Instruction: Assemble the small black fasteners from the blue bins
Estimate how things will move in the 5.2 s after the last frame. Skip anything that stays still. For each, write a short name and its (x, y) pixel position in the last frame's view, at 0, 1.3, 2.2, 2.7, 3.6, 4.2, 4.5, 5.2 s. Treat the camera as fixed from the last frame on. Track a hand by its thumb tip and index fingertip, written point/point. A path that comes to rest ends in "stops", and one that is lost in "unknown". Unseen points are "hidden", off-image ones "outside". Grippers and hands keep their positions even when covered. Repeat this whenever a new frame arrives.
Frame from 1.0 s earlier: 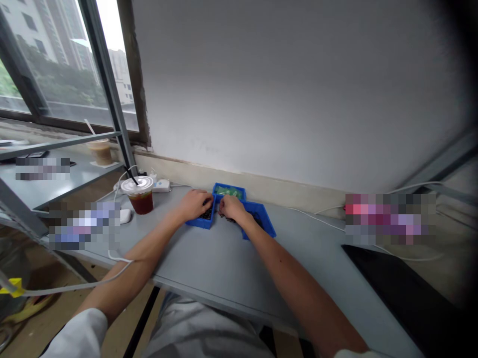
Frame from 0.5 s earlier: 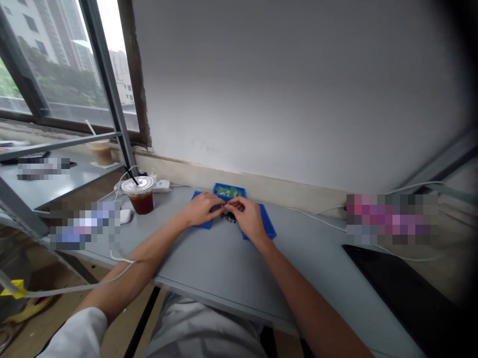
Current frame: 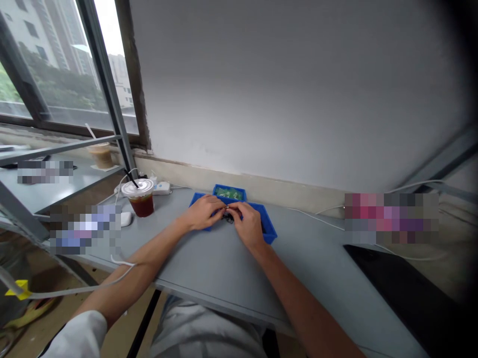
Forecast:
left hand: (225, 211)/(225, 214) (225, 210)/(223, 215) (224, 208)/(221, 213) (224, 210)/(223, 214) (224, 208)/(223, 213) (224, 210)/(223, 215) (224, 211)/(222, 215) (215, 199)/(215, 202)

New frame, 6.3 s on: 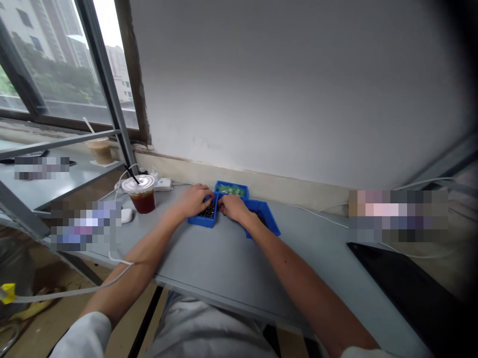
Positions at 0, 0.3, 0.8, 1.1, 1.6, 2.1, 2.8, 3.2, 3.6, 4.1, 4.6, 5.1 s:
small black fastener: hidden (226, 199) (231, 205) (230, 206) (229, 207) (230, 208) (231, 208) (231, 209) hidden hidden hidden hidden
left hand: (211, 199)/(214, 199) (223, 202)/(228, 200) (230, 211)/(232, 211) (228, 210)/(228, 212) (229, 210)/(228, 213) (228, 211)/(228, 213) (229, 210)/(229, 213) (230, 210)/(228, 213) (217, 194)/(216, 198) (214, 198)/(211, 197) (218, 202)/(220, 200) (225, 209)/(229, 208)
right hand: (223, 207)/(219, 210) (228, 203)/(225, 205) (234, 207)/(231, 207) (233, 208)/(228, 208) (233, 208)/(229, 210) (233, 208)/(229, 211) (234, 207)/(232, 215) (234, 207)/(233, 215) (231, 212)/(229, 217) stops

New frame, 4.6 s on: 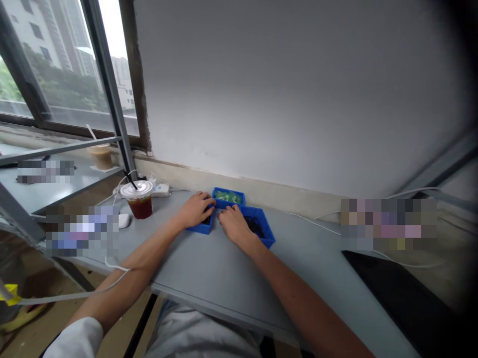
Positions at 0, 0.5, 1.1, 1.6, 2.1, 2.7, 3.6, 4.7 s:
left hand: (214, 209)/(216, 206) (220, 216)/(224, 215) (222, 217)/(223, 219) (226, 217)/(225, 219) stops

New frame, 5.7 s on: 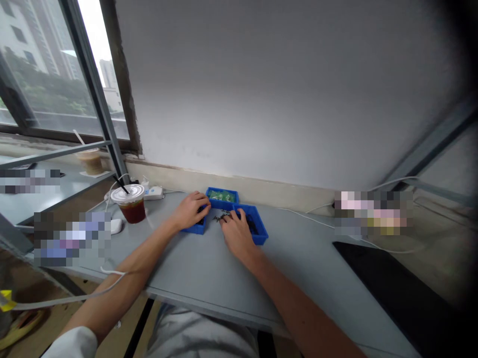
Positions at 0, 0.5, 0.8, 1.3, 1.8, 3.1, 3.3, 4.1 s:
small black fastener: hidden hidden (220, 223) (220, 212) stops
left hand: (211, 206)/(211, 209) (211, 206)/(212, 209) (214, 210)/(215, 213) (215, 216)/(219, 218) stops
right hand: (225, 227)/(220, 226) (227, 228)/(221, 230) (224, 227)/(221, 231) (223, 214)/(219, 215) (221, 216)/(216, 217) (221, 215)/(218, 219) (221, 216)/(219, 220) (221, 214)/(222, 224)

